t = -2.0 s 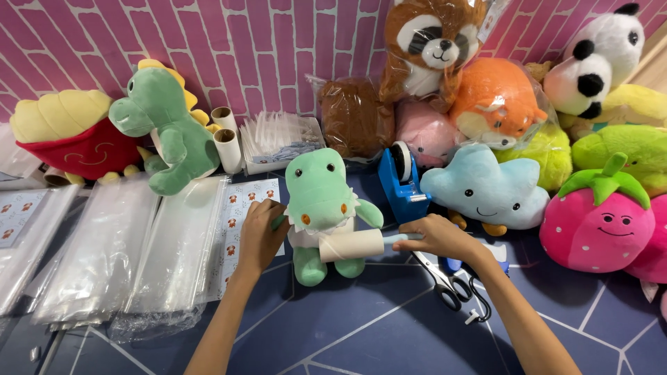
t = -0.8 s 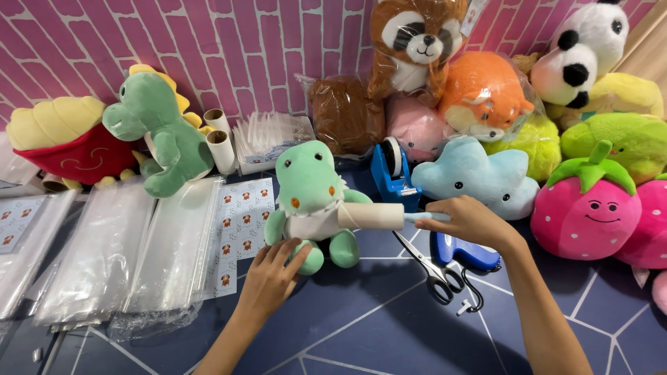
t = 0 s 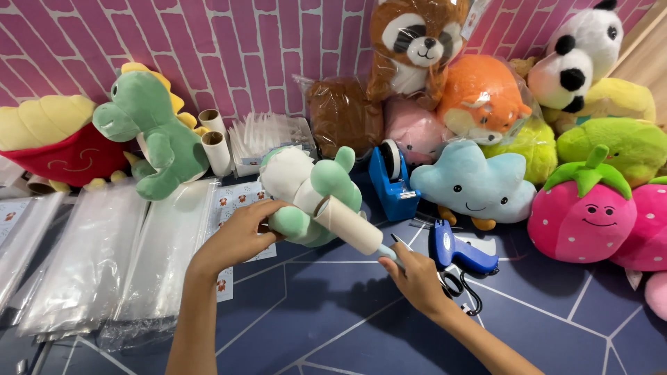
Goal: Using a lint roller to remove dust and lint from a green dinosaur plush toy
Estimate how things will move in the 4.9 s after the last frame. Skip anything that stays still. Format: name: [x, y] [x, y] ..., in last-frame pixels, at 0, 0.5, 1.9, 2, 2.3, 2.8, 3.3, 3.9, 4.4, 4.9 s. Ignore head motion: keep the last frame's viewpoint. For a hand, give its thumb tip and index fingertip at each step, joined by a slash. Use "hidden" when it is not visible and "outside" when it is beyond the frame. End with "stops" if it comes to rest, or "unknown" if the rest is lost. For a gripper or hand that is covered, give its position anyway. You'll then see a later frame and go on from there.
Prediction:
light green dinosaur plush with white belly: [311, 195] [304, 197] [336, 198] [335, 197] [338, 198] [336, 195] [336, 195] [332, 193] [326, 191] [321, 190]
lint roller with light blue handle: [356, 230] [350, 251] [377, 221] [380, 234] [392, 227] [367, 229] [372, 242] [383, 231] [354, 245] [367, 225]
left hand: [276, 236]/[299, 217] [267, 231]/[287, 217] [315, 223]/[325, 213] [311, 223]/[328, 206] [303, 222]/[330, 203] [316, 222]/[327, 209] [311, 223]/[322, 212] [304, 206]/[313, 192] [291, 206]/[303, 189] [282, 209]/[295, 187]
right hand: [382, 262]/[390, 256] [377, 273]/[393, 269] [398, 263]/[395, 258] [397, 271]/[395, 265] [406, 271]/[405, 270] [389, 270]/[388, 266] [390, 278]/[391, 272] [395, 273]/[391, 271] [379, 274]/[381, 260] [386, 262]/[389, 253]

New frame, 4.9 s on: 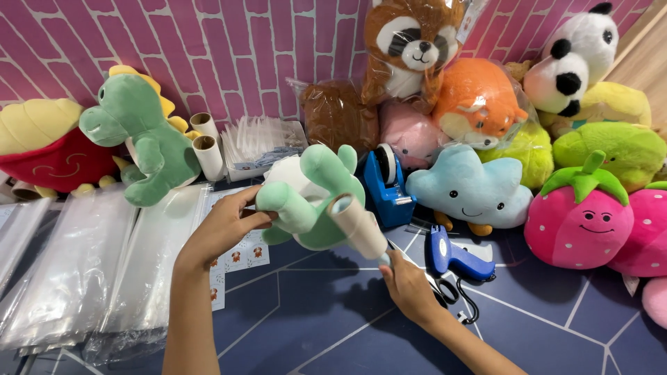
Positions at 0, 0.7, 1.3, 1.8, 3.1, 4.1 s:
light green dinosaur plush with white belly: [315, 198] [322, 210] stops
lint roller with light blue handle: [363, 231] [386, 221] [392, 215] [406, 206] [391, 219] [393, 211]
left hand: [274, 218]/[288, 194] [286, 225]/[296, 215] [293, 229]/[300, 222] [294, 233]/[296, 228] [292, 229]/[301, 219] [289, 227]/[295, 220]
right hand: [382, 269]/[385, 260] [398, 266]/[397, 255] [405, 261]/[404, 251] [412, 255]/[406, 250] [402, 265]/[401, 262] [404, 258]/[402, 250]

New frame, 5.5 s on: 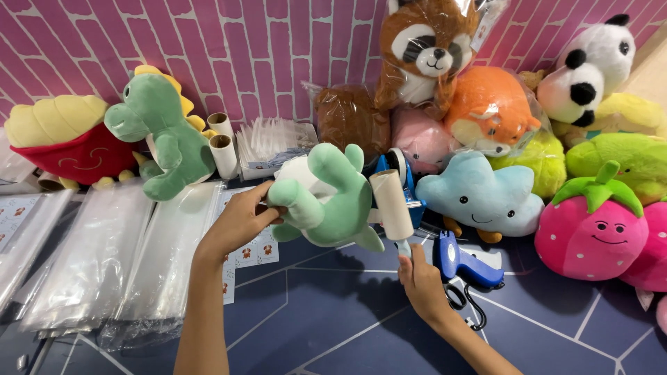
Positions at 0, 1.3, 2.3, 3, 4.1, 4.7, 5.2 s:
lint roller with light blue handle: [393, 211] [372, 230] [391, 228] [382, 224] [357, 244] [378, 229] [352, 252]
left hand: [281, 211]/[287, 207] [279, 212]/[292, 197] [276, 214]/[290, 204] [272, 210]/[286, 199] [269, 211]/[285, 193] [267, 210]/[283, 194] [268, 211]/[282, 200]
right hand: [403, 259]/[401, 254] [388, 273]/[389, 264] [397, 274]/[394, 272] [393, 268]/[389, 267] [380, 282]/[383, 273] [393, 274]/[392, 265] [377, 287]/[379, 275]

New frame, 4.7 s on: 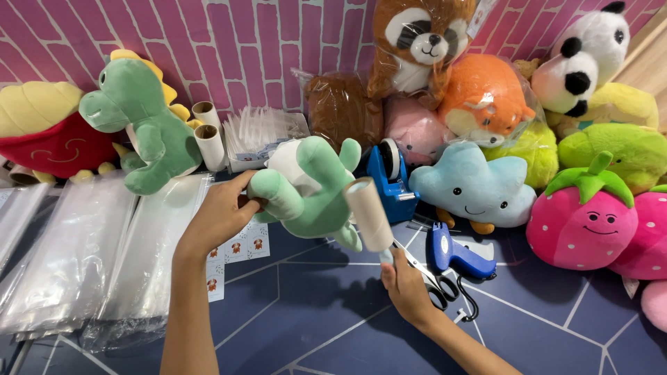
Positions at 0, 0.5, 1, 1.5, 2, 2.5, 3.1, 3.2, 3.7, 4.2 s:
light green dinosaur plush with white belly: [306, 189] [309, 188] [310, 188] [310, 190] [304, 179] [305, 178] [309, 178] [309, 177] [300, 172] [297, 170]
lint roller with light blue handle: [371, 221] [344, 245] [368, 219] [376, 216] [346, 242] [349, 229] [385, 203] [374, 213] [360, 216] [374, 187]
left hand: [256, 204]/[272, 187] [257, 204]/[272, 193] [261, 206]/[275, 196] [258, 206]/[277, 189] [255, 195]/[268, 177] [260, 198]/[270, 185] [264, 197]/[272, 182] [265, 197]/[272, 184] [259, 190]/[263, 177] [258, 189]/[257, 168]
right hand: [386, 267]/[384, 257] [369, 280]/[372, 267] [384, 264]/[382, 258] [389, 262]/[388, 256] [370, 279]/[374, 267] [372, 269]/[376, 262] [388, 247]/[380, 259] [383, 258]/[376, 262] [375, 261]/[370, 254] [374, 230]/[366, 234]

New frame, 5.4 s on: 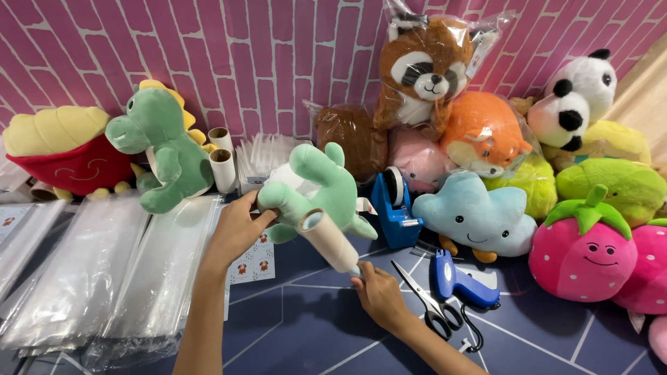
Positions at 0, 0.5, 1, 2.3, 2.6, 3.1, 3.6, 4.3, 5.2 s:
lint roller with light blue handle: [333, 246] [337, 239] [346, 240] [365, 209] [337, 236] [336, 239] [355, 224] [362, 221] [373, 215]
left hand: [276, 210]/[275, 202] [275, 213]/[275, 207] [281, 213]/[276, 214] [283, 216]/[280, 201] [283, 218]/[281, 200] [280, 224]/[280, 203] [278, 227]/[280, 207] [278, 225]/[280, 206] [283, 221]/[283, 201]
right hand: [354, 280]/[356, 270] [355, 277]/[358, 267] [360, 276]/[362, 268] [371, 253]/[368, 254] [356, 269]/[358, 263] [355, 275]/[357, 268] [370, 263]/[366, 262] [373, 262]/[368, 262] [379, 255]/[371, 259]

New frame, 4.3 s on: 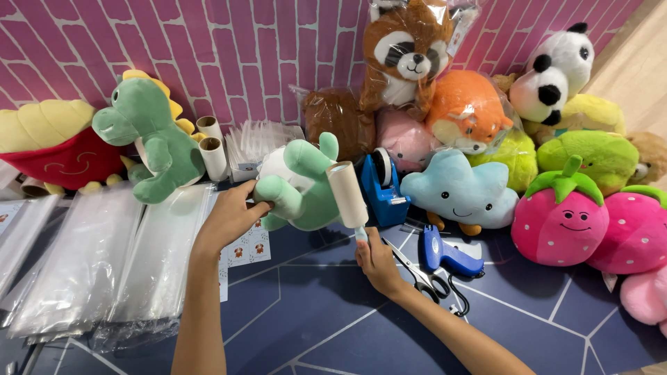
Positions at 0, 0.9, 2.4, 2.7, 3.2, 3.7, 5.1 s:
lint roller with light blue handle: [350, 201] [360, 194] [353, 201] [329, 219] [336, 211] [336, 212] [356, 197]
left hand: [267, 208]/[269, 190] [272, 203]/[271, 185] [260, 206]/[262, 206] [261, 204]/[266, 201] [265, 203]/[267, 203] [264, 205]/[268, 204] [272, 202]/[278, 195]
right hand: [361, 239]/[357, 240] [367, 232]/[359, 237] [362, 239]/[358, 242] [350, 254]/[350, 246] [353, 248]/[352, 242] [353, 248]/[353, 241] [361, 237]/[357, 238]

